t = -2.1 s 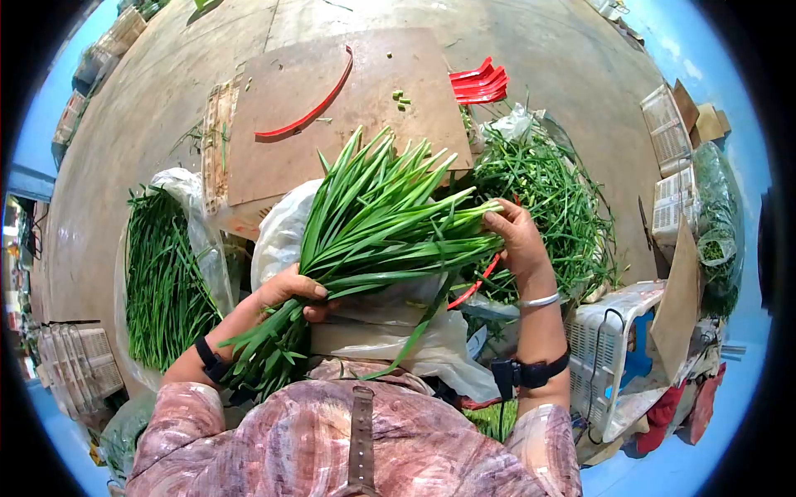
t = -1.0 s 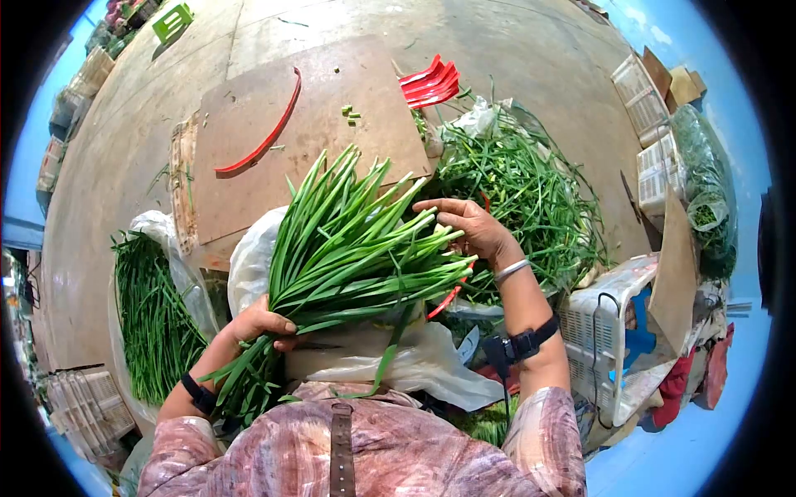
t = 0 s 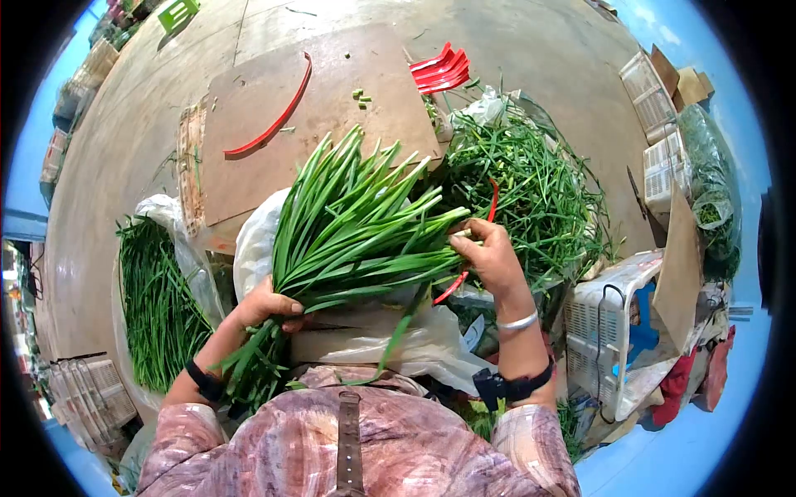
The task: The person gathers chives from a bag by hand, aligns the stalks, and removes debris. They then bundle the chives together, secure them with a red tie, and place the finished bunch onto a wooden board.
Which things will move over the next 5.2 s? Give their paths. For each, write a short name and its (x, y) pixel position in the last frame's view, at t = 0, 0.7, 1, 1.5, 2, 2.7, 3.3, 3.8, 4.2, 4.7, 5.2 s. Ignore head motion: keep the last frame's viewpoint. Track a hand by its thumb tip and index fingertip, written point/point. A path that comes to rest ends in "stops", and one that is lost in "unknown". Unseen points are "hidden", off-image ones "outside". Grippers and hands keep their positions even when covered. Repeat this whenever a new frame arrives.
bunch of green chives: (342, 248) (336, 252) (342, 254) (339, 257) (332, 259) (344, 256) (333, 250) (337, 244) (340, 241) (327, 264) (326, 265)
left hand: (298, 308)/(316, 280) (303, 313)/(313, 284) (312, 324)/(319, 302) (313, 322)/(318, 305) (289, 308)/(319, 276) (283, 292)/(308, 241) (279, 273)/(303, 238) (281, 280)/(301, 237) (281, 281)/(294, 228) (264, 278)/(267, 238) (272, 283)/(288, 253)
right hand: (453, 234)/(447, 234) (457, 238)/(462, 239) (467, 230)/(470, 230) (546, 210)/(541, 214) (434, 226)/(436, 206) (483, 222)/(453, 192) (480, 264)/(475, 264) (472, 372)/(462, 371) (441, 240)/(437, 230) (447, 251)/(449, 232) (459, 233)/(463, 195)

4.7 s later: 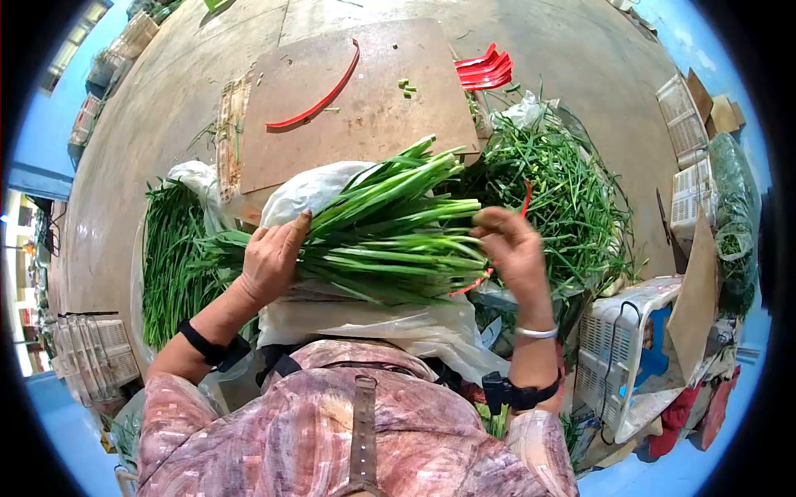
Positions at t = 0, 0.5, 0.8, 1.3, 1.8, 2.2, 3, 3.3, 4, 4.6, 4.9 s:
bunch of green chives: (361, 239) (359, 240) (341, 247) (357, 258) (361, 257) (347, 257) (350, 259) (348, 260) (349, 260) (341, 260) (331, 263)
left hand: (296, 246)/(304, 206) (303, 252)/(324, 223) (294, 252)/(298, 211) (304, 258)/(314, 229) (300, 254)/(316, 228) (300, 257)/(317, 230) (300, 265)/(309, 235) (301, 265)/(313, 240) (300, 260)/(316, 237) (298, 259)/(313, 236) (295, 262)/(307, 235)
right hand: (479, 239)/(483, 221) (493, 222)/(500, 184) (456, 266)/(446, 251) (497, 341)/(491, 333) (469, 245)/(459, 242) (418, 251)/(441, 228) (531, 223)/(523, 222) (496, 211)/(498, 198) (449, 210)/(447, 203) (432, 266)/(437, 247) (420, 267)/(413, 259)

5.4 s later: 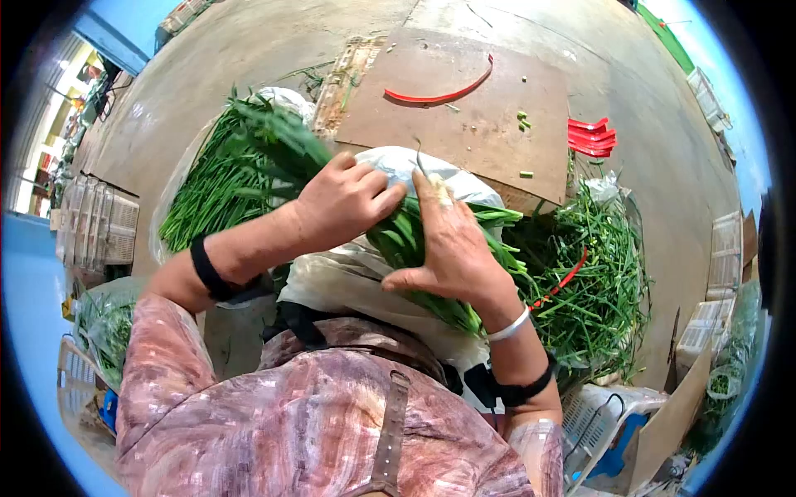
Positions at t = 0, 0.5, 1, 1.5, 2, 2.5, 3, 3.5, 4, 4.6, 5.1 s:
bunch of green chives: (396, 230) (538, 181) (602, 203) (522, 158) (517, 146) (518, 145) (519, 158) (561, 31) (609, 59) (628, 220) (602, 267)
left hand: (377, 205)/(398, 185) (536, 133)/(563, 115) (536, 187)/(560, 177) (463, 163)/(541, 203) (495, 179)/(508, 187) (505, 189)/(511, 195) (500, 223)/(509, 225) (560, 79)/(556, 38) (599, 81)/(580, 45) (538, 216)/(557, 167) (519, 319)/(518, 312)
right hand: (387, 284)/(426, 170) (507, 179)/(512, 150) (654, 190)/(624, 134) (546, 121)/(512, 105) (577, 165)/(549, 171) (513, 174)/(506, 192) (542, 166)/(487, 161) (527, 75)/(525, 63) (544, 91)/(559, 76) (602, 197)/(598, 186) (630, 352)/(652, 339)

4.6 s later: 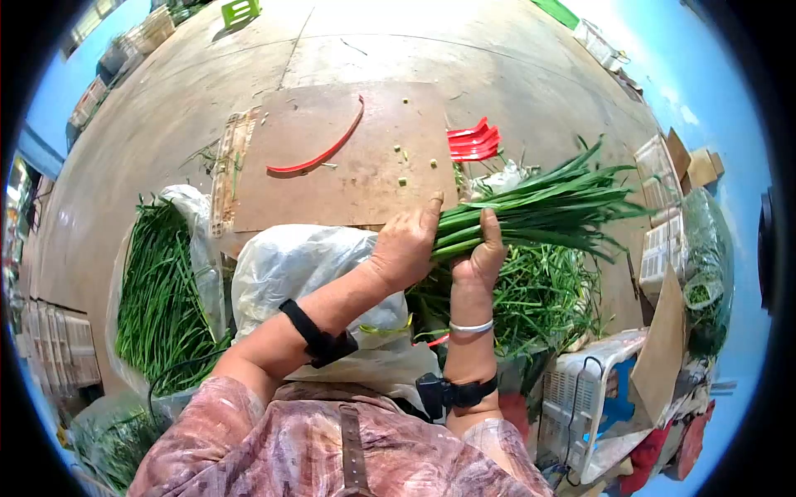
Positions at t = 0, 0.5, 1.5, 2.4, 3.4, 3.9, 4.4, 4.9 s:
bunch of green chives: (522, 217) (512, 276) (329, 308) (328, 123) (323, 134) (319, 132) (303, 130) (307, 133)
red tie strip: (330, 152) (330, 152) (330, 152) (324, 146) (288, 108) (300, 155) (262, 165) (262, 165)
left hand: (431, 247)/(434, 195) (440, 349)/(437, 343) (283, 358)/(290, 355) (313, 190)/(312, 177) (317, 130)/(320, 127) (325, 192)/(329, 177) (318, 133)/(309, 112) (330, 166)/(312, 118)
right hand: (487, 207)/(484, 196) (568, 335)/(590, 312) (328, 310)/(305, 282) (372, 140)/(375, 125) (331, 148)/(336, 137) (346, 146)/(339, 124) (345, 144)/(341, 125) (347, 135)/(339, 122)

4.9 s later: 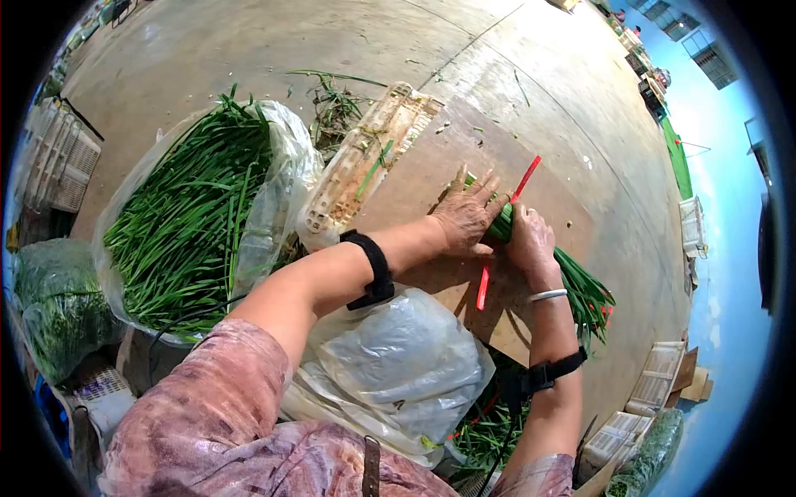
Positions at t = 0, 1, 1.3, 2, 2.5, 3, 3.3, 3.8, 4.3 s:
bunch of green chives: (522, 242) (491, 236) (479, 249) (86, 338) stops
left hand: (486, 253)/(506, 191) (505, 239)/(508, 195) (432, 242)/(442, 196) (227, 294)/(224, 283) (184, 293)/(187, 289) (156, 310)/(155, 314) (159, 311)/(158, 317) (163, 307)/(154, 302) (158, 310)/(149, 304)
right hand: (515, 227)/(517, 207) (501, 250)/(516, 199) (501, 250)/(520, 192) (264, 267)/(252, 220) (173, 286)/(158, 271) (126, 269)/(120, 268) (135, 292)/(116, 272) (159, 301)/(127, 273) (152, 294)/(130, 265)

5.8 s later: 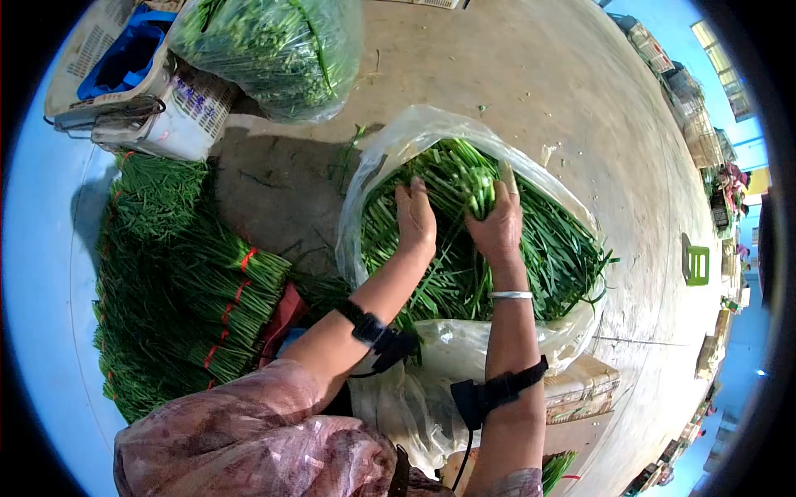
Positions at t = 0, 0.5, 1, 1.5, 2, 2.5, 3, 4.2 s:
bunch of green chives: (479, 205) (443, 221) (445, 218) (473, 207) (488, 217) (503, 253) (567, 407) outside
left hand: (413, 176)/(402, 182) (399, 186)/(424, 180) (413, 193)/(442, 196) (493, 211)/(449, 171) (468, 181)/(495, 156) (452, 184)/(475, 179) (443, 180)/(477, 180) outside
right hand: (468, 207)/(489, 177) (445, 226)/(452, 193) (445, 235)/(459, 185) (464, 213)/(487, 180) (474, 220)/(499, 190) (483, 254)/(512, 218) (619, 450)/(643, 420) outside

